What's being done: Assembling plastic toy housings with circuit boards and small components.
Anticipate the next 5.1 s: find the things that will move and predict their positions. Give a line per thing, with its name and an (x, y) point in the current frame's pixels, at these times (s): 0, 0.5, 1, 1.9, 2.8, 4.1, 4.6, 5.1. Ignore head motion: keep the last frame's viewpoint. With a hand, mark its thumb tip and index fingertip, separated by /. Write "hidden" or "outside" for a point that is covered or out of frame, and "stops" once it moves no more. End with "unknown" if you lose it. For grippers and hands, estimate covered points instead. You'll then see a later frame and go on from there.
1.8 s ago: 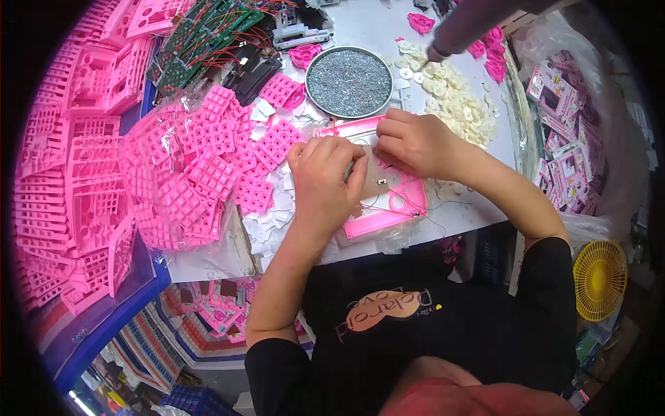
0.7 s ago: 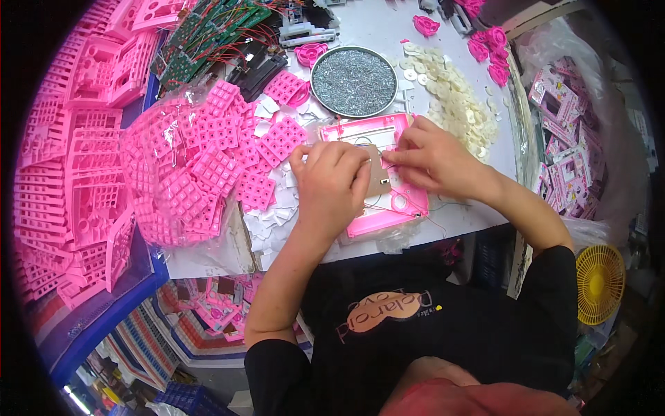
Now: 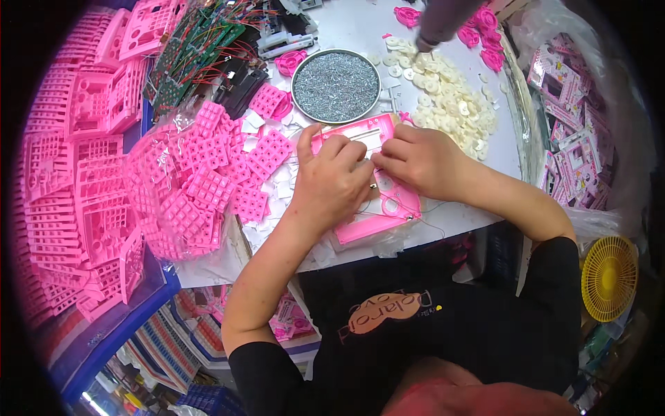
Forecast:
brown circuit board with wires: (372, 188) (361, 181) (362, 181) (348, 180) (352, 182) (352, 182) (347, 200) (347, 200)
left hand: (366, 178)/(369, 169) (346, 166)/(347, 160) (349, 167)/(352, 161) (322, 160)/(322, 152) (335, 165)/(331, 160) (343, 165)/(342, 161) (342, 170)/(339, 166) (335, 169)/(335, 166)
right hand: (394, 172)/(382, 162) (392, 175)/(379, 165) (392, 174)/(383, 167) (384, 159)/(388, 155) (329, 129)/(331, 120) (369, 164)/(348, 143) (364, 101)/(354, 86) (325, 5)/outside

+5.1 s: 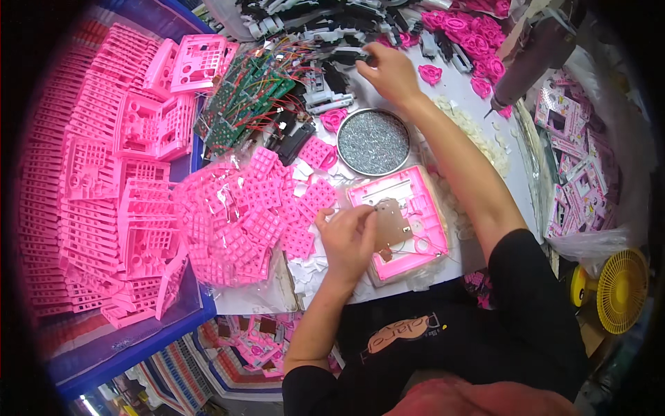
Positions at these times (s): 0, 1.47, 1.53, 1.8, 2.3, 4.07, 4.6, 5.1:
black and gray plastic slot mechanism: (351, 56) (390, 222) (390, 222) (387, 225) (400, 218) (398, 222) (402, 220) (386, 192)
electric screwdriver: (535, 57) (535, 57) (535, 57) (535, 57) (535, 57) (509, 209) (486, 127) (496, 113)
left hand: (372, 215)/(373, 212) (383, 215)/(378, 210) (385, 213)/(380, 208) (391, 207)/(386, 205) (363, 153)/(357, 151) (398, 237)/(385, 216) (396, 236)/(385, 219) (388, 232)/(362, 202)
right hand: (361, 66)/(367, 54) (412, 231)/(400, 217) (413, 231)/(402, 217) (415, 232)/(405, 218) (474, 54)/(481, 21) (406, 232)/(405, 205) (414, 242)/(389, 172) (399, 191)/(400, 177)

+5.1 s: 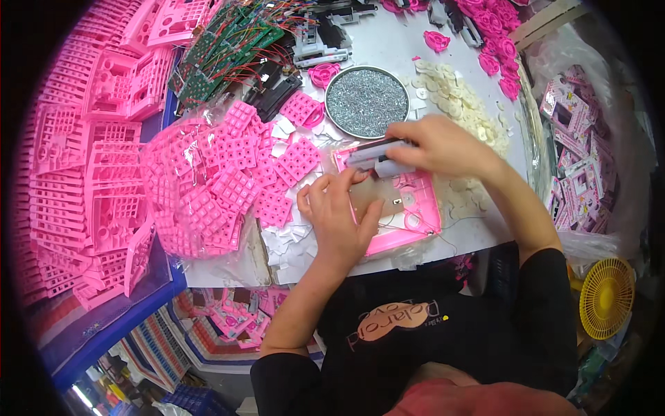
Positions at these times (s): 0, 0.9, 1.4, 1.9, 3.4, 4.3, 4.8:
pink toy housing with circuit board: (387, 198) (387, 198) (387, 198) (387, 198) (323, 237) hidden hidden
brown circuit board with wires: (374, 199) (374, 199) (374, 199) hidden (312, 258) hidden hidden
black and gray plastic slot mechanism: (380, 158) (378, 156) (381, 153) (381, 153) (270, 235) hidden hidden
electric screwdriver: (513, 90) (529, 74) (486, 54) (548, 148) (499, 4) stops
dark pink plastic knob: hidden hidden hidden hidden (468, 61) (408, 190) (407, 196)
left hand: (377, 203)/(352, 167) (359, 107)/(351, 106) (362, 101)/(355, 101) (401, 186)/(398, 182) (275, 234)/(258, 225) (410, 255)/(407, 207) (93, 234)/(84, 239)
right hand: (394, 158)/(395, 143) (409, 155)/(398, 132) (454, 80)/(416, 15) (467, 171)/(463, 134) (481, 64)/(484, 62) (415, 186)/(410, 179) (416, 181)/(413, 176)

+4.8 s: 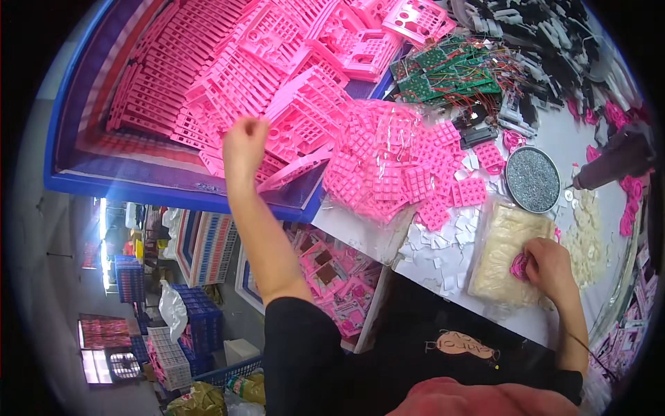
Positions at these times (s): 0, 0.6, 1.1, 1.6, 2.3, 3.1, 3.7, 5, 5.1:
dark pink plastic knob: (521, 266) (523, 267) (531, 266) (539, 265) stops
pink toy housing with keypad grid: (294, 170) (390, 154) (527, 274) (408, 180) (465, 197) (500, 224) (497, 240) (491, 242) (487, 227)
printed cartoon face card: hidden hidden hidden hidden (642, 261) (487, 231) (485, 244) (483, 249) (480, 235)
left hand: (269, 126)/(254, 123) (330, 156)/(337, 151) (488, 285)/(497, 251) (406, 224)/(417, 189) (435, 226)/(414, 167) (479, 248)/(450, 194) (479, 260)/(452, 200) (449, 211)/(452, 197) (443, 199)/(456, 194)
right hand: (532, 260)/(532, 254) (533, 258)/(537, 241) (565, 261)/(558, 232) (578, 272)/(583, 262) unknown

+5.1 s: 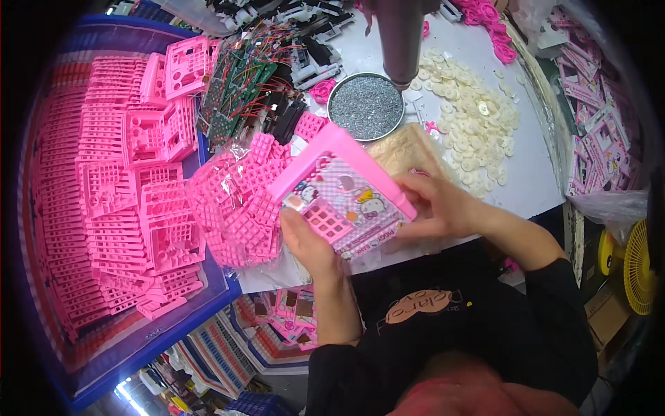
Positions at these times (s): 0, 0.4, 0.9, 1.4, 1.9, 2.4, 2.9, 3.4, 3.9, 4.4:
electric screwdriver: (400, 36) (400, 36) (400, 36) (400, 36) (400, 36) (400, 36) (400, 36) (400, 36) (362, 47) (477, 60)
pink toy housing with keypad grid: (343, 194) (342, 185) (354, 177) (404, 196) (400, 185) stops
printed cartoon face card: (345, 205) (342, 197) (356, 191) (400, 220) (404, 212) stops
small white plastic disc: hidden hidden hidden hidden hidden (435, 96) (431, 121) (426, 151) (418, 186) (418, 186)
left hand: (287, 208)/(301, 189) (282, 208)/(298, 189) (303, 207)/(325, 191) (362, 233)/(375, 213) (385, 224)/(391, 202) (406, 223)/(413, 196) (406, 220)/(413, 194) (367, 147)/(361, 137) (366, 114)/(361, 109) (390, 136)/(381, 141)
right hand: (398, 240)/(378, 194) (402, 226)/(389, 195) (412, 224)/(397, 190) (443, 174)/(424, 160) (441, 192)/(418, 164) (445, 109)/(440, 104) (423, 185)/(424, 177) (422, 178)/(422, 172) (351, 21)/outside (426, 105)/(410, 72)

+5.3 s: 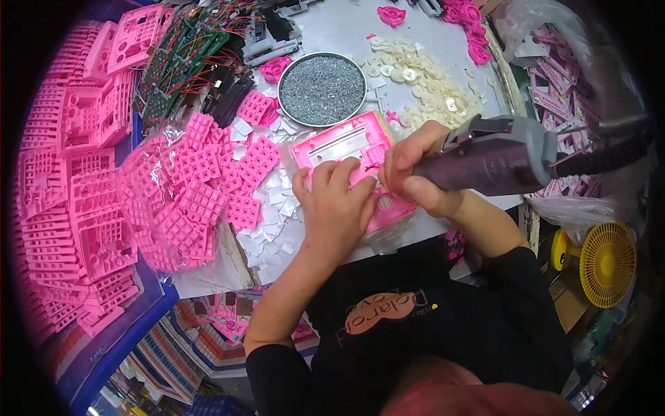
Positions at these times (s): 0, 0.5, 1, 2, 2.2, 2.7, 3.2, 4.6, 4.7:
electric screwdriver: (488, 161) (447, 108) (419, 6) stops
pink keypad button sheet: (257, 161) (257, 161) (247, 166) (326, 158) (334, 180) (357, 217) (369, 215) (416, 233) (426, 232)
left hand: (374, 197)/(368, 182) (352, 195)/(347, 177) (233, 174)/(238, 165) (292, 195)/(246, 160) (321, 201)/(312, 188) (335, 229)/(327, 235) (343, 228)/(353, 236) (251, 166)/(236, 159) (245, 160)/(228, 154)
right hand: (392, 189)/(401, 160) (386, 171)/(372, 141) (401, 106)/(447, 36) (342, 132)/(329, 125) (346, 151)/(333, 147) (381, 217)/(371, 209) (383, 219)/(379, 216) (422, 230)/(419, 221) (431, 230)/(429, 219)

